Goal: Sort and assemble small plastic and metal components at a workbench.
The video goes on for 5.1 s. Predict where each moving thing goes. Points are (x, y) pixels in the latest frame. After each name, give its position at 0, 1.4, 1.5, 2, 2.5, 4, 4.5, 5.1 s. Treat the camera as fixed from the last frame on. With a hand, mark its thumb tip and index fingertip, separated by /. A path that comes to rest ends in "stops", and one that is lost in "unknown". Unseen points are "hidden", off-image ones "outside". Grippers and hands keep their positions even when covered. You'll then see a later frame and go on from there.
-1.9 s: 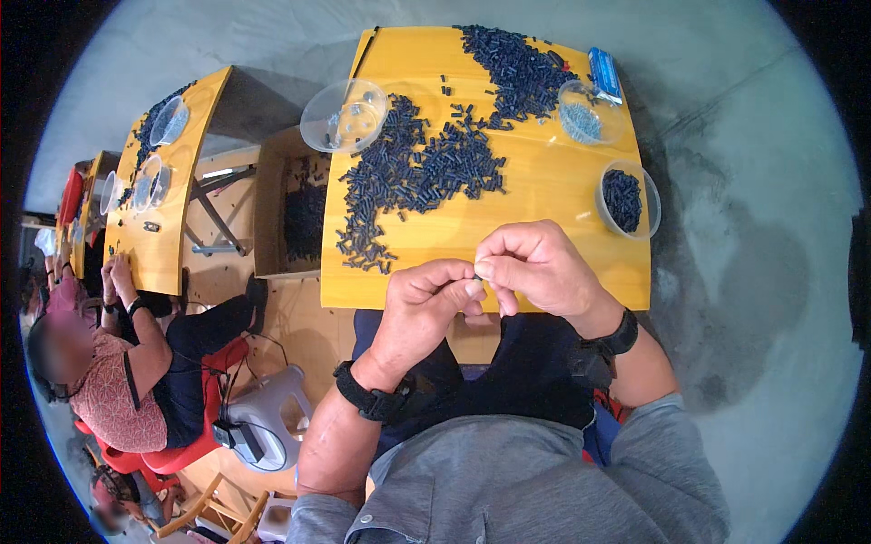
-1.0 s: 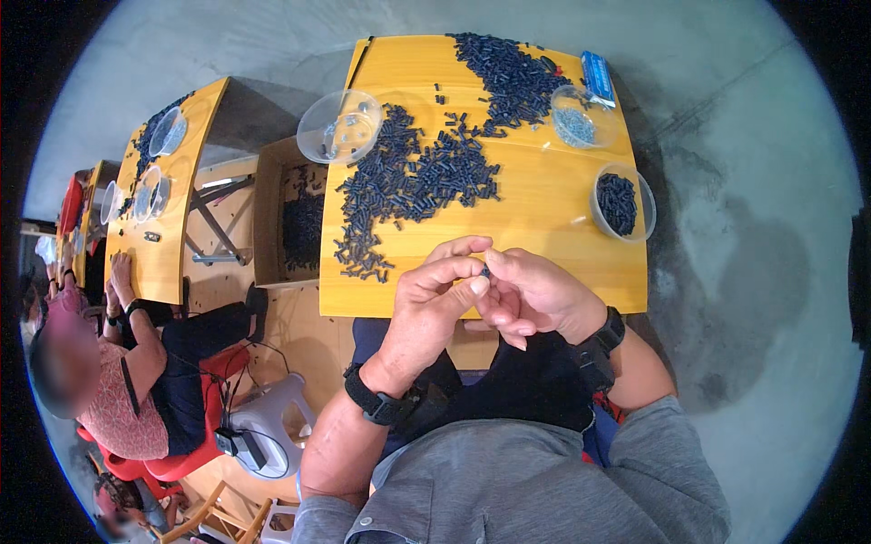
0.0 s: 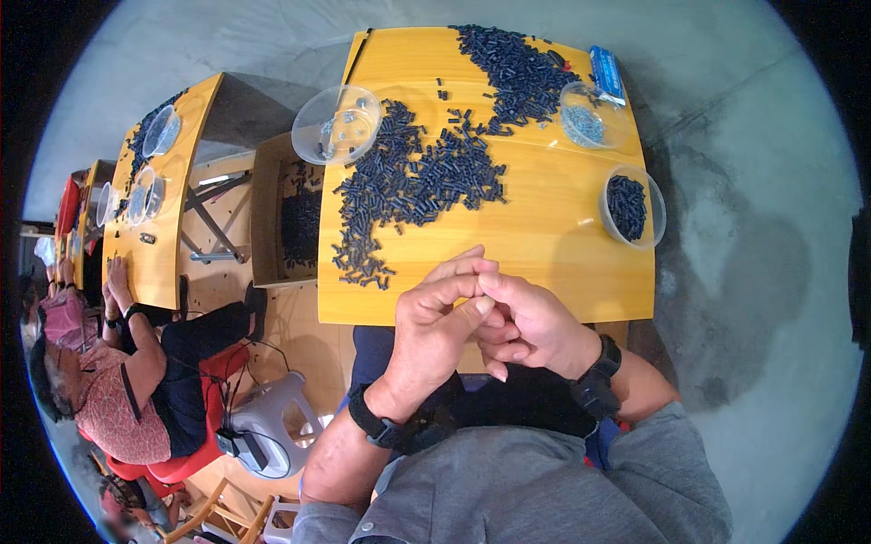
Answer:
left hand: (488, 305)/(499, 290) (440, 263)/(434, 266) (446, 261)/(440, 264) stops
right hand: (485, 268)/(496, 317) (684, 500)/(667, 486) outside outside outside (484, 191)/(486, 179) (575, 114)/(582, 113) (573, 115)/(580, 107)

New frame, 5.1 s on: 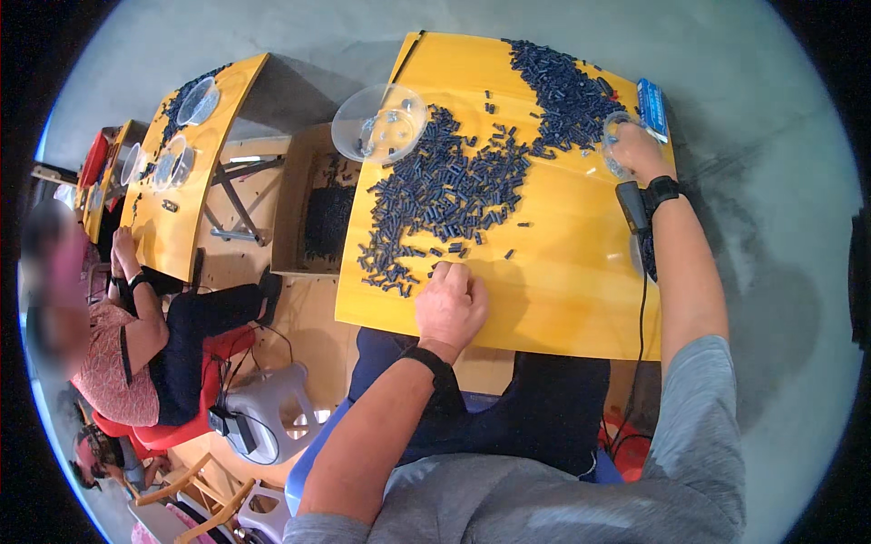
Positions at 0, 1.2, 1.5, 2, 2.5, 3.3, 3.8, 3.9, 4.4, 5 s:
handful of tiny light blue parts: hidden (615, 156) (618, 156) (605, 190) (560, 225) (568, 224) stops
left hand: (473, 283)/(467, 283) (472, 281)/(464, 285) (471, 282)/(463, 286) (471, 278)/(463, 281) (470, 278)/(463, 281) (470, 278)/(464, 280) (473, 277)/(467, 279) (472, 277)/(465, 280) (474, 275)/(467, 278) (489, 293)/(480, 295)
right hand: (614, 148)/(621, 141) (614, 146)/(614, 144) (618, 145)/(619, 144) (604, 175)/(599, 169) (572, 224)/(568, 219) (585, 231)/(579, 224) (583, 229)/(585, 223) (566, 242)/(568, 238) (522, 272)/(528, 274) (498, 241)/(504, 240)

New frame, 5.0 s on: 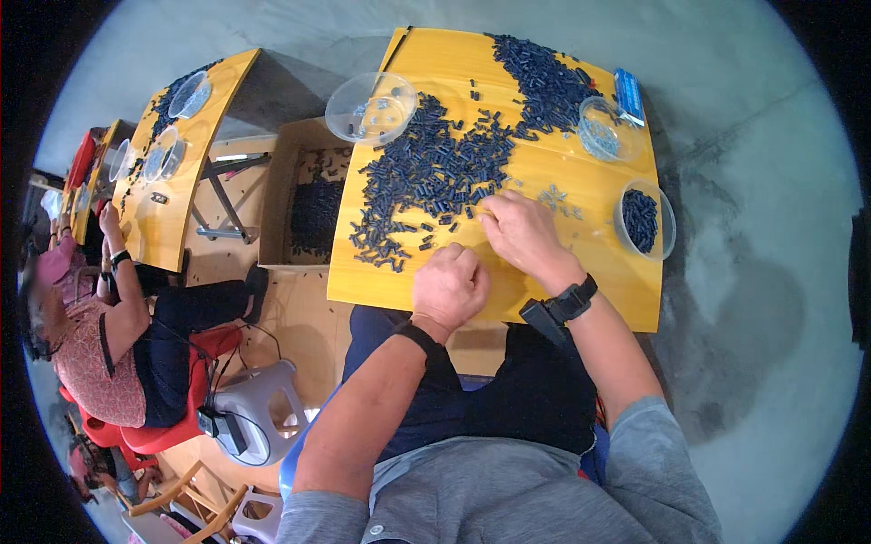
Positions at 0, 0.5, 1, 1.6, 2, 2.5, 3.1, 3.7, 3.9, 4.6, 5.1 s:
small dark blue plastic housing: hidden hidden (486, 252) (480, 325) (485, 361) (476, 338) (473, 277) (474, 279) (478, 290) (473, 288) (460, 285)
left hand: (480, 268)/(472, 270) (476, 264)/(472, 264) (488, 260)/(494, 254) (483, 330)/(485, 329) (487, 369)/(487, 369) (478, 348)/(481, 346) (472, 288)/(478, 285) (478, 289)/(484, 290) (478, 300)/(482, 292) (474, 300)/(480, 287) (453, 290)/(459, 284)
right hand: (487, 216)/(493, 215) (481, 214)/(489, 214) (492, 266)/(498, 263) (556, 250)/(554, 249) (525, 228)/(522, 226) (509, 222)/(508, 224) (509, 277)/(512, 282) (492, 286)/(494, 285) (508, 276)/(504, 279) (505, 285)/(500, 292) (501, 272)/(497, 284)

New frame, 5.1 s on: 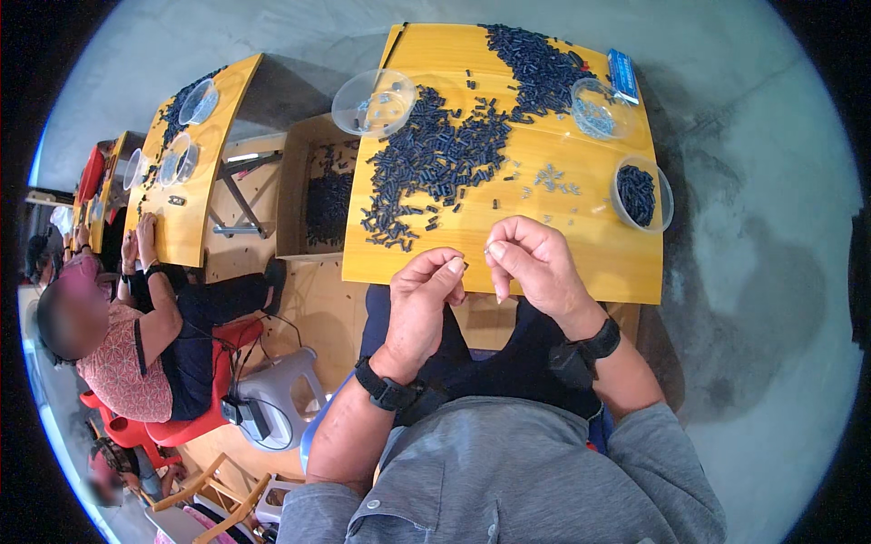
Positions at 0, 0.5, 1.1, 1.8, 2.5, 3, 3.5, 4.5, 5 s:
small dark blue plastic housing: (461, 258) (464, 261) (470, 260) (472, 270) (479, 294) (486, 300) (486, 302) (493, 310) (485, 294)
tiny light blue and metal insert: (486, 250) (476, 261) (475, 259) (478, 268) (483, 293) (489, 301) (489, 306) (496, 314) (489, 297)
left hand: (455, 263)/(461, 258) (451, 264)/(460, 256) (457, 264)/(470, 258) (463, 275)/(471, 268) (476, 300)/(483, 298) (482, 308)/(488, 305) (484, 308)/(489, 305) (489, 319)/(494, 312) (481, 303)/(488, 294)
right hand: (496, 244)/(495, 255) (489, 251)/(485, 258) (486, 256)/(482, 259) (489, 266)/(485, 269) (495, 287)/(499, 293) (504, 298)/(503, 298) (504, 303)/(503, 306) (510, 312)/(507, 314) (502, 297)/(503, 295)

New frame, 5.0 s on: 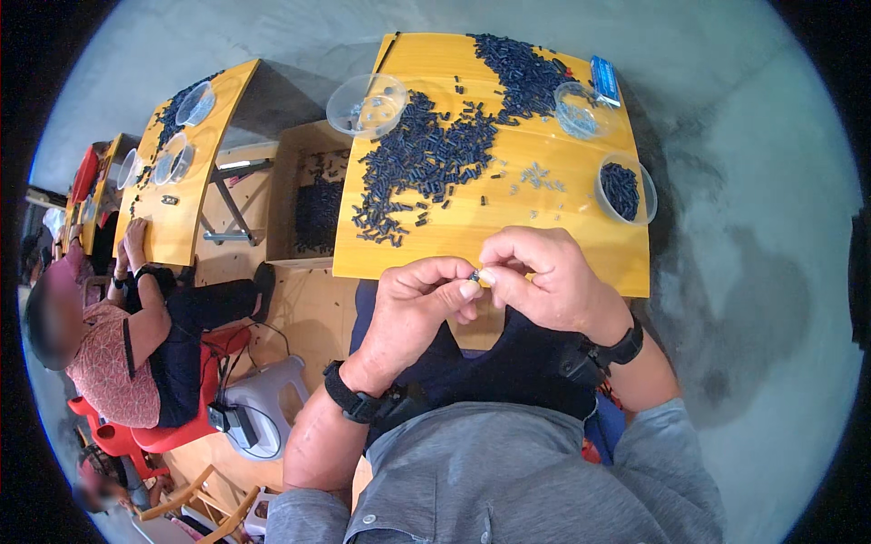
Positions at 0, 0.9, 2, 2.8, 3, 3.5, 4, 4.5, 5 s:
small dark blue plastic sleeve: (483, 200) (483, 200) (483, 200) (483, 200) (483, 206) (481, 228) (478, 263) (473, 269) (476, 280)
right hand: (492, 276)/(492, 273) (501, 289)/(501, 284) (492, 285)/(491, 278) (483, 207)/(494, 206) (482, 204)/(492, 206) (488, 225)/(484, 229) (493, 252)/(482, 260) (486, 258)/(481, 271) (488, 274)/(482, 280)

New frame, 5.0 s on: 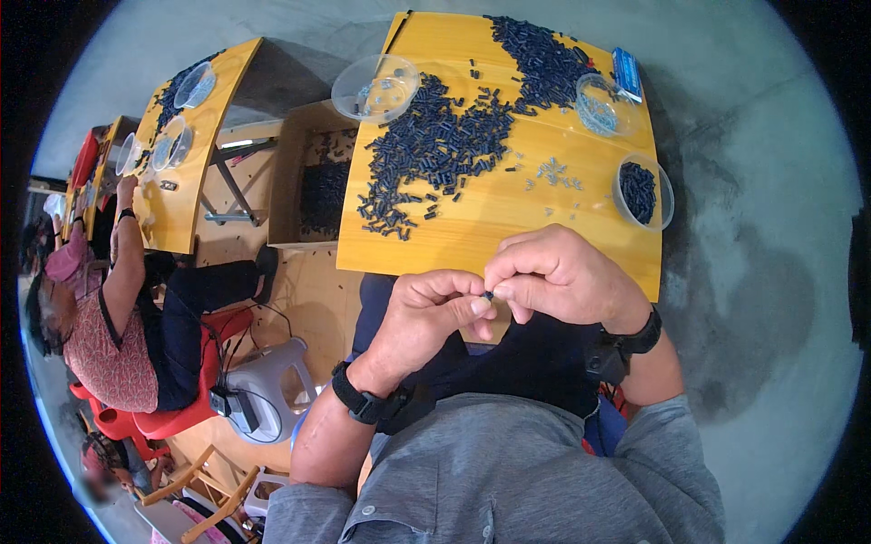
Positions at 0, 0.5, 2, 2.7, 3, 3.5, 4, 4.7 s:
small dark blue plastic housing: (486, 295) (493, 285) (498, 289) (501, 281) (500, 289) hidden hidden hidden
small dark blue plastic sleeve: (491, 295) hidden hidden (504, 277) hidden hidden hidden hidden
left hand: (482, 297)/(492, 297) (493, 289)/(505, 285) (497, 295)/(507, 289) (499, 294)/(504, 284) (504, 300)/(511, 290) (482, 308)/(495, 300) (429, 240)/(424, 234) (426, 221)/(425, 218)
right hand: (503, 285)/(496, 290) (508, 280)/(501, 288) (510, 278)/(502, 287) (513, 250)/(508, 319) (497, 256)/(508, 313) (477, 283)/(459, 310) (626, 192)/(634, 209) (585, 197)/(584, 196)

